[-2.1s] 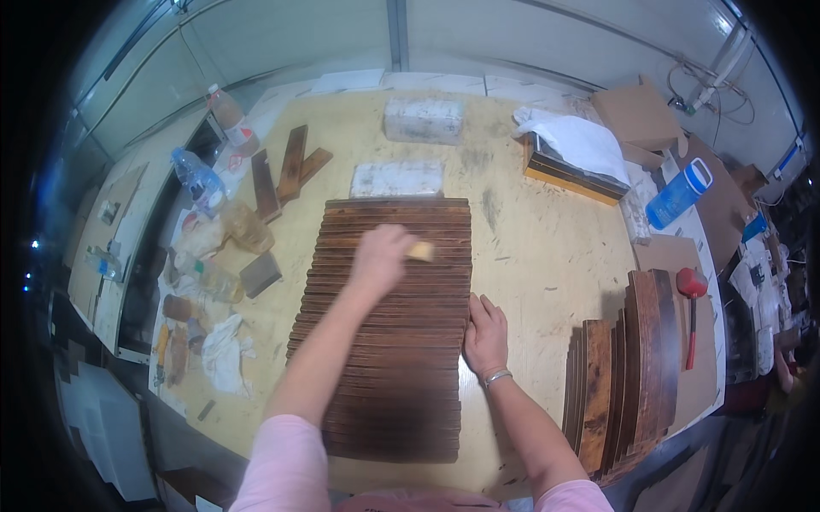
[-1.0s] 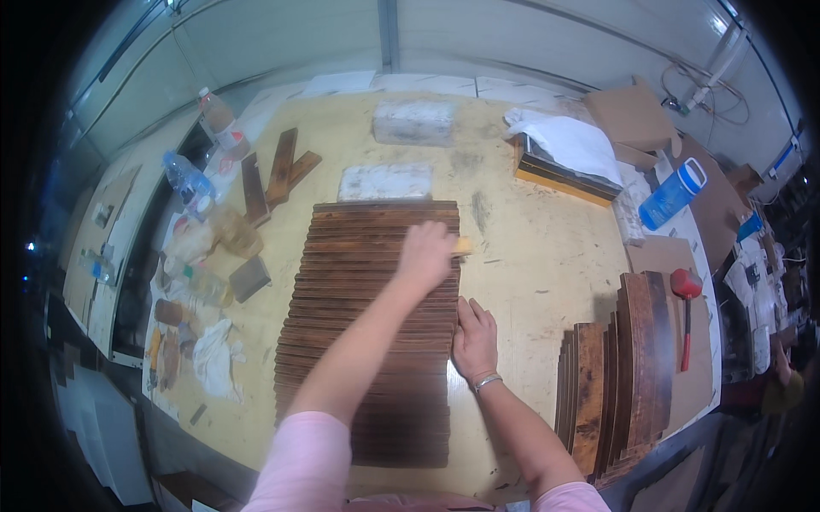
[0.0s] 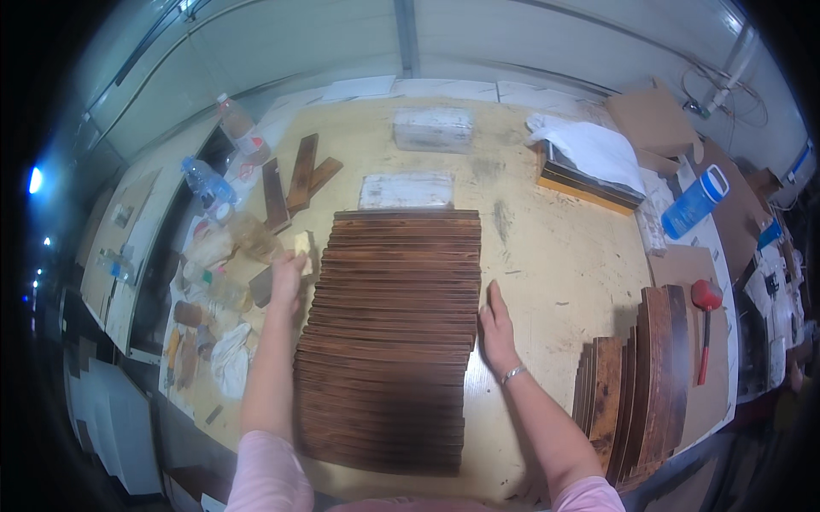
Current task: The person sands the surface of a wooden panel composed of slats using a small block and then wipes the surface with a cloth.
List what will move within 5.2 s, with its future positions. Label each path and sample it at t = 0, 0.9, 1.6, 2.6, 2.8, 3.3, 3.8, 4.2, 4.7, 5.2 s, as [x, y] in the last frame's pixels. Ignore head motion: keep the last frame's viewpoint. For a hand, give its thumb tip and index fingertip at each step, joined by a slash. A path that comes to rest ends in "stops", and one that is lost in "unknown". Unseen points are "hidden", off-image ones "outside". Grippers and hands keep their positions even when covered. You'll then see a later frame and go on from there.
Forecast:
small yellow sanding block: [302, 248] [390, 246] [350, 279] [401, 290] [287, 292] [442, 302] [395, 303] [404, 304] [302, 299] [282, 301]
left hand: [304, 252]/[310, 255] [374, 254]/[380, 244] [340, 291]/[340, 279] [389, 304]/[387, 291] [298, 300]/[291, 291] [432, 313]/[431, 300] [388, 303]/[401, 297] [382, 306]/[401, 298] [293, 308]/[302, 295] [285, 313]/[285, 301]
right hand: [481, 308]/[494, 282] [465, 283]/[478, 263] [469, 281]/[482, 263] [471, 281]/[481, 263] [470, 280]/[481, 264] [479, 336]/[483, 308] stops

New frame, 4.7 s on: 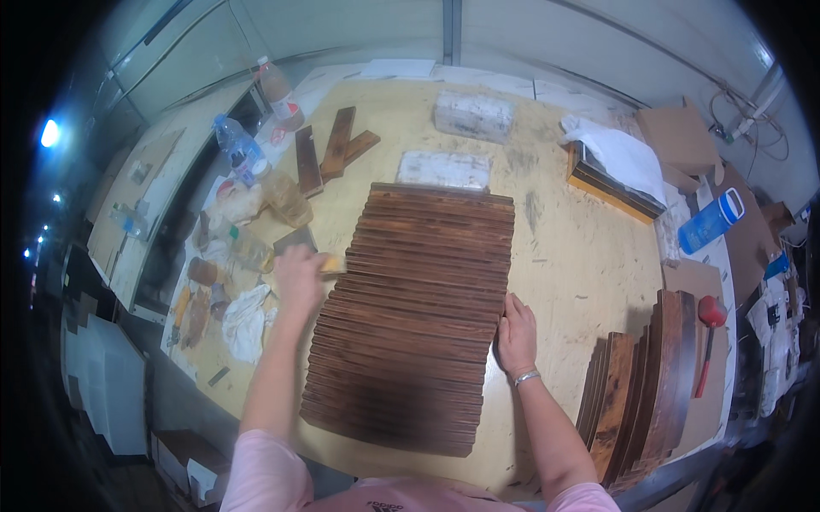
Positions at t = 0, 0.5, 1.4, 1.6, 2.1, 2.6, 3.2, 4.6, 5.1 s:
small yellow sanding block: [331, 264] [308, 265] [470, 302] [381, 278] [382, 274] [310, 269] [438, 276] [351, 272] [473, 288]
left hand: [319, 272]/[331, 260] [310, 277]/[311, 265] [449, 310]/[456, 297] [386, 290]/[386, 278] [387, 284]/[388, 271] [321, 277]/[318, 267] [417, 289]/[425, 265] [346, 278]/[359, 267] [457, 294]/[471, 281]
right hand: [505, 319]/[508, 293] [504, 322]/[509, 293] [488, 331]/[504, 292] [490, 331]/[504, 292] [498, 327]/[504, 298] stops

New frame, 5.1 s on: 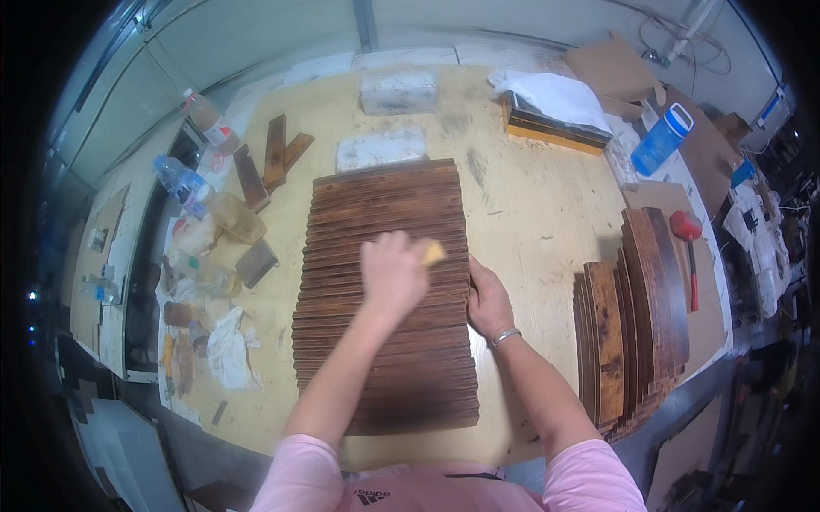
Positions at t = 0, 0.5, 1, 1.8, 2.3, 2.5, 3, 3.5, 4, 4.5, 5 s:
small yellow sanding block: [432, 253] [281, 286] [293, 281] [401, 294] [427, 297] [435, 301] [444, 296] [275, 313] [311, 306] [372, 321] [275, 322]
left hand: [418, 263]/[428, 247] [283, 290]/[285, 275] [292, 300]/[293, 280] [380, 310]/[377, 290] [413, 304]/[420, 289] [425, 304]/[435, 290] [427, 301]/[438, 289] [276, 322]/[280, 306] [297, 322]/[301, 304] [345, 328]/[352, 310] [277, 326]/[279, 315]

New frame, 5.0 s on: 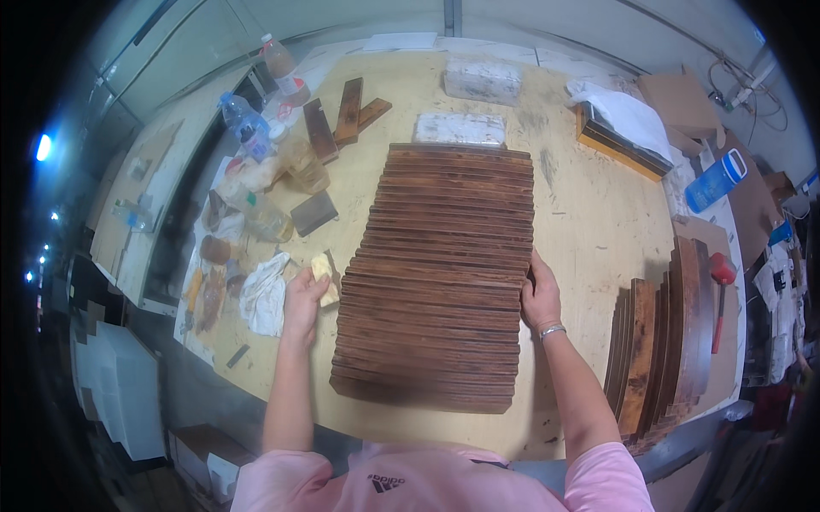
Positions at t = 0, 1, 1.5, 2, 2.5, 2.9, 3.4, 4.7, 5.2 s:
small yellow sanding block: [324, 274] [385, 297] [484, 297] [530, 297] [371, 290] [491, 259] [342, 244] [239, 326] [239, 326]
crumpled white cloth: [264, 294] [264, 294] [264, 294] [264, 294] [264, 294] [264, 294] [264, 294] [297, 287] [421, 322]
left hand: [326, 278]/[330, 268] [370, 305]/[379, 290] [465, 301]/[478, 290] [511, 302]/[522, 289] [355, 302]/[358, 284] [480, 277]/[476, 255] [345, 257]/[338, 246] [295, 302]/[290, 288] [417, 344]/[415, 309]
right hand: [531, 276]/[530, 245] [525, 309]/[527, 280] [523, 312]/[526, 280] [518, 313]/[522, 282] [519, 313]/[524, 279] [522, 313]/[526, 280] [529, 313]/[528, 278] [543, 292]/[541, 263] [532, 382]/[533, 330]

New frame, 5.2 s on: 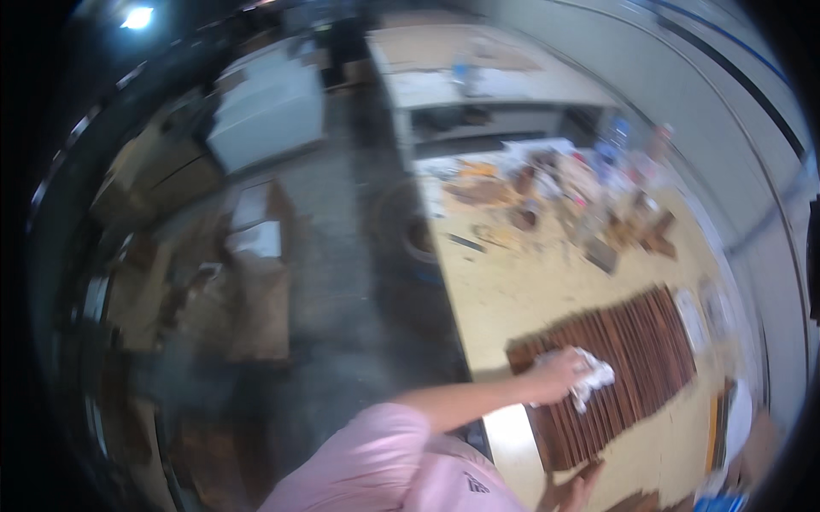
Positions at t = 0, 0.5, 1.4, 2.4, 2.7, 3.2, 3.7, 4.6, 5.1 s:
crumpled white cloth: [584, 375] [611, 415] [543, 307] [617, 415] [631, 461] [599, 381] [563, 283] [628, 400] [626, 392]
left hand: [561, 382]/[589, 366] [590, 417]/[618, 421] [530, 308]/[544, 316] [608, 419]/[623, 420] [625, 452]/[642, 464] [588, 384]/[605, 391] [571, 278]/[579, 271] [617, 414]/[622, 420] [617, 407]/[623, 406]
right hand: [575, 471]/[598, 449] [540, 449]/[586, 443] [537, 447]/[589, 445] [535, 445]/[586, 442] [527, 447]/[564, 441] [531, 447]/[588, 442] [600, 440]/[620, 438] [590, 414]/[626, 415] [592, 413]/[627, 418]

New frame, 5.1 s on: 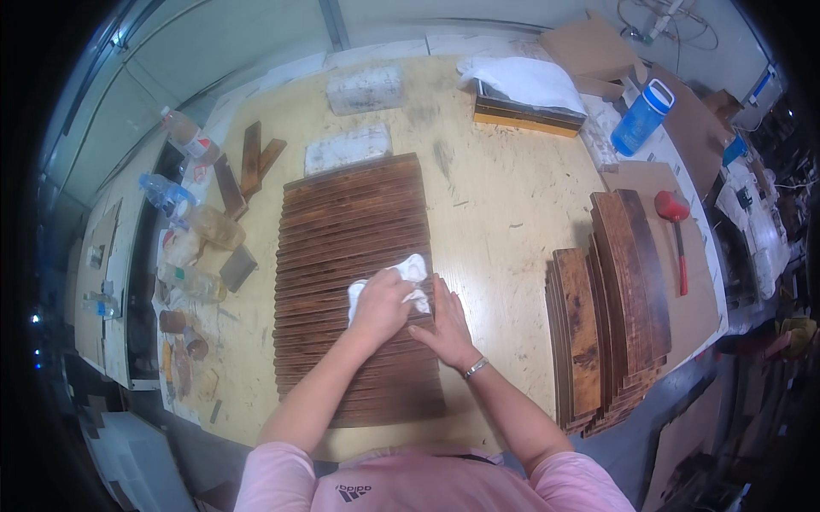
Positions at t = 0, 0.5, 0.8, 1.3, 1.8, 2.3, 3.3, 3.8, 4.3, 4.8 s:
crumpled white cloth: [393, 285] [349, 316] [349, 316] [349, 316] [349, 316] [379, 306] [271, 318] [331, 303] [413, 291] [261, 344]
left hand: [410, 301]/[412, 292] [466, 441]/[472, 409] outside outside [420, 337]/[431, 300] [385, 306]/[406, 289] [262, 314]/[272, 301] [337, 321]/[357, 307] [422, 308]/[445, 289] [249, 330]/[257, 313]

